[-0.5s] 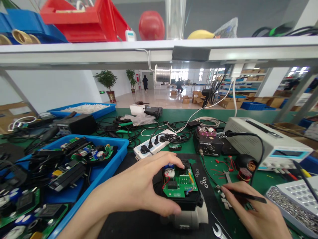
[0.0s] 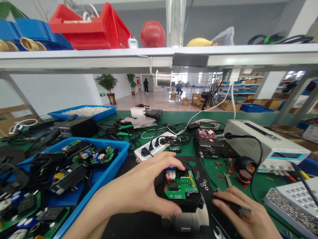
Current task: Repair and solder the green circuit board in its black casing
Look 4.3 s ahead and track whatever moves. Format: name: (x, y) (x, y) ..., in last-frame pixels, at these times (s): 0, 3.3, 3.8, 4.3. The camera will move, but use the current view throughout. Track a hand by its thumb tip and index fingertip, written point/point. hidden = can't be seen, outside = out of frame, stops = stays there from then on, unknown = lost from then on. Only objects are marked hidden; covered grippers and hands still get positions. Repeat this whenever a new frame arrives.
green circuit board in black casing: (179, 187) (183, 200) (181, 197) (179, 203)
left hand: (177, 221)/(183, 172) (167, 193)/(182, 171) (170, 214)/(180, 172) outside/(174, 177)
right hand: (217, 202)/(214, 197) (167, 140)/(170, 137) (180, 136)/(181, 135) unknown

